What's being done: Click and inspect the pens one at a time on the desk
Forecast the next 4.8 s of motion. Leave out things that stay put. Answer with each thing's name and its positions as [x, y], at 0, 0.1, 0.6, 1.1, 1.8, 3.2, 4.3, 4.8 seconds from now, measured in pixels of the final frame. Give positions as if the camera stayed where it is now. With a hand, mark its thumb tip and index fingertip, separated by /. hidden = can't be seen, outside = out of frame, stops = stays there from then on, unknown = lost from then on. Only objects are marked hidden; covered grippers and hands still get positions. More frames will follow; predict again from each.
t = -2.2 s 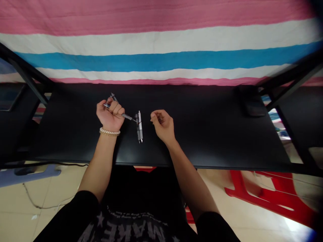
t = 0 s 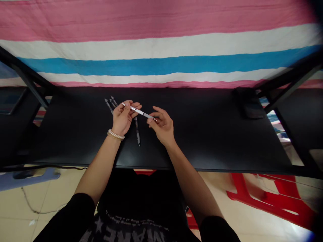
white pen with gray grip: [139, 112] [139, 111] [138, 111] [138, 111] [138, 112] [136, 112] [98, 114] [107, 109]
dark patterned pen with gray grip: [137, 131] [137, 131] [137, 131] [137, 131] [137, 131] [137, 131] [136, 130] [142, 122]
left hand: [129, 100]/[132, 102] [129, 99]/[132, 102] [127, 99]/[131, 102] [129, 99]/[131, 103] [127, 100]/[125, 101] [129, 100]/[125, 101] [73, 100]/[88, 100] [94, 98]/[97, 101]
right hand: [148, 118]/[148, 116] [149, 117]/[149, 116] [148, 118]/[147, 115] [148, 118]/[147, 115] [149, 118]/[150, 117] [148, 120]/[146, 117] [135, 135]/[136, 131] [143, 129]/[141, 126]

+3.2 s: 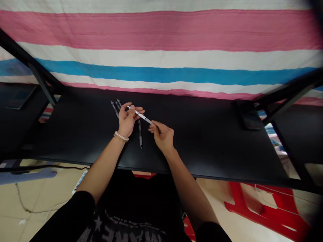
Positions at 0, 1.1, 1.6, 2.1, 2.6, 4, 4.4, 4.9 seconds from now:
white pen with gray grip: [141, 116] [104, 115] [113, 110] [114, 114] stops
dark patterned pen with gray grip: [140, 134] [139, 133] [145, 126] [142, 118] stops
left hand: [135, 104]/[131, 105] [83, 100]/[96, 101] [102, 100]/[104, 103] [143, 109]/[142, 106] [141, 107]/[142, 109] stops
right hand: [152, 124]/[150, 121] [138, 138]/[139, 134] [146, 132]/[144, 129] [150, 123]/[149, 123] [152, 121]/[152, 119] [150, 123]/[152, 117] [152, 121]/[152, 120] [149, 124]/[150, 121]

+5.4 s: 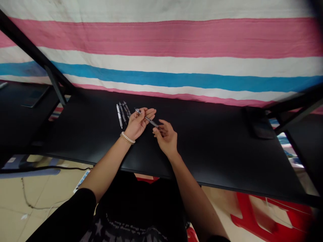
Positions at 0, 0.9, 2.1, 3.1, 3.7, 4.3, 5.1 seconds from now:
white pen with gray grip: [120, 116] [120, 116] [120, 116] hidden hidden hidden [144, 119]
dark patterned pen with gray grip: [148, 120] [140, 122] [116, 118] hidden hidden hidden hidden
dark pen with printed barrel: [128, 110] [128, 110] [128, 110] hidden [157, 139] [164, 132] [164, 125]
left hand: [145, 108]/[147, 110] [132, 104]/[142, 111] [115, 106]/[111, 102] [157, 122]/[155, 116] [158, 122]/[157, 120] [154, 118]/[156, 116] [145, 111]/[143, 109]
right hand: [155, 127]/[154, 127] [157, 127]/[155, 127] [153, 129]/[152, 130] [153, 135]/[154, 132] [156, 142]/[153, 138] [161, 141]/[158, 138] [167, 134]/[166, 131]

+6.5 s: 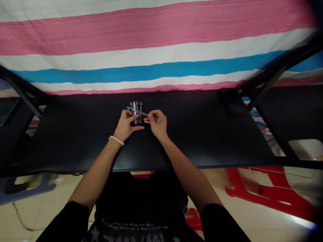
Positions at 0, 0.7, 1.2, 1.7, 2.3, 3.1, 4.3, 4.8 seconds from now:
dark patterned pen with gray grip: [137, 111] [138, 106] stops
white pen with gray grip: [135, 112] [135, 106] stops
dark patterned pen with gray grip: [132, 111] [132, 105] stops
dark pen with printed barrel: [138, 112] [142, 108] [142, 109] [142, 109] [132, 117] [132, 117] [132, 117] [121, 120]
dark pen with printed barrel: [141, 112] [141, 106] [140, 104] stops
left hand: [143, 128]/[140, 116] [143, 120]/[141, 109] [143, 116]/[140, 107] [143, 115]/[135, 108] [124, 114]/[126, 115] [125, 111]/[127, 114] [124, 110]/[126, 112] [104, 105]/[116, 113]
right hand: [148, 112]/[150, 114] [153, 110]/[155, 112] [153, 110]/[154, 112] [152, 111]/[154, 113] [142, 118]/[140, 119] [141, 119]/[140, 117] [140, 121]/[140, 119] [136, 126]/[137, 120]

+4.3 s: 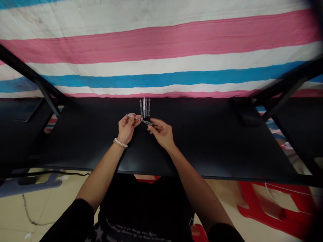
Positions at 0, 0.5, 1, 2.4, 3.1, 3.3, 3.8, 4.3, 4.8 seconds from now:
dark pen with printed barrel: [141, 120] [130, 123] [112, 123] [117, 111] stops
dark pen with printed barrel: [149, 108] [149, 108] [149, 108] [157, 113] [139, 120] [140, 120] [140, 119] [138, 117] [137, 116]
left hand: [134, 114]/[135, 115] [116, 108]/[127, 116] [95, 112]/[105, 110] [143, 121]/[141, 120] [138, 115]/[139, 118] [138, 115]/[138, 118] [138, 116]/[139, 117] [132, 113]/[134, 115] [130, 111]/[132, 114]
right hand: [149, 124]/[149, 123] [144, 129]/[146, 124] [149, 125]/[149, 126] [161, 118]/[164, 120] [149, 124]/[146, 122] [147, 125]/[147, 120] [149, 124]/[150, 120] [153, 121]/[153, 118] [153, 120]/[152, 119]

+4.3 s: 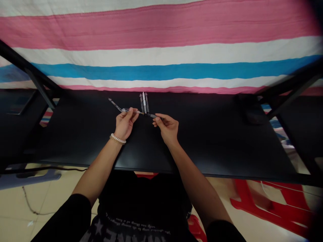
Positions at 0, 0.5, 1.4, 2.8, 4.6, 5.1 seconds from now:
dark pen with printed barrel: [139, 112] [138, 112] [143, 116] [140, 115] hidden [110, 105]
left hand: [133, 108]/[134, 110] [130, 106]/[132, 109] [139, 112]/[140, 114] [137, 110]/[136, 110] unknown
right hand: [154, 117]/[154, 114] [155, 116]/[154, 115] [149, 120]/[150, 118] [149, 120]/[147, 120] [145, 121]/[147, 112] [147, 120]/[150, 113]

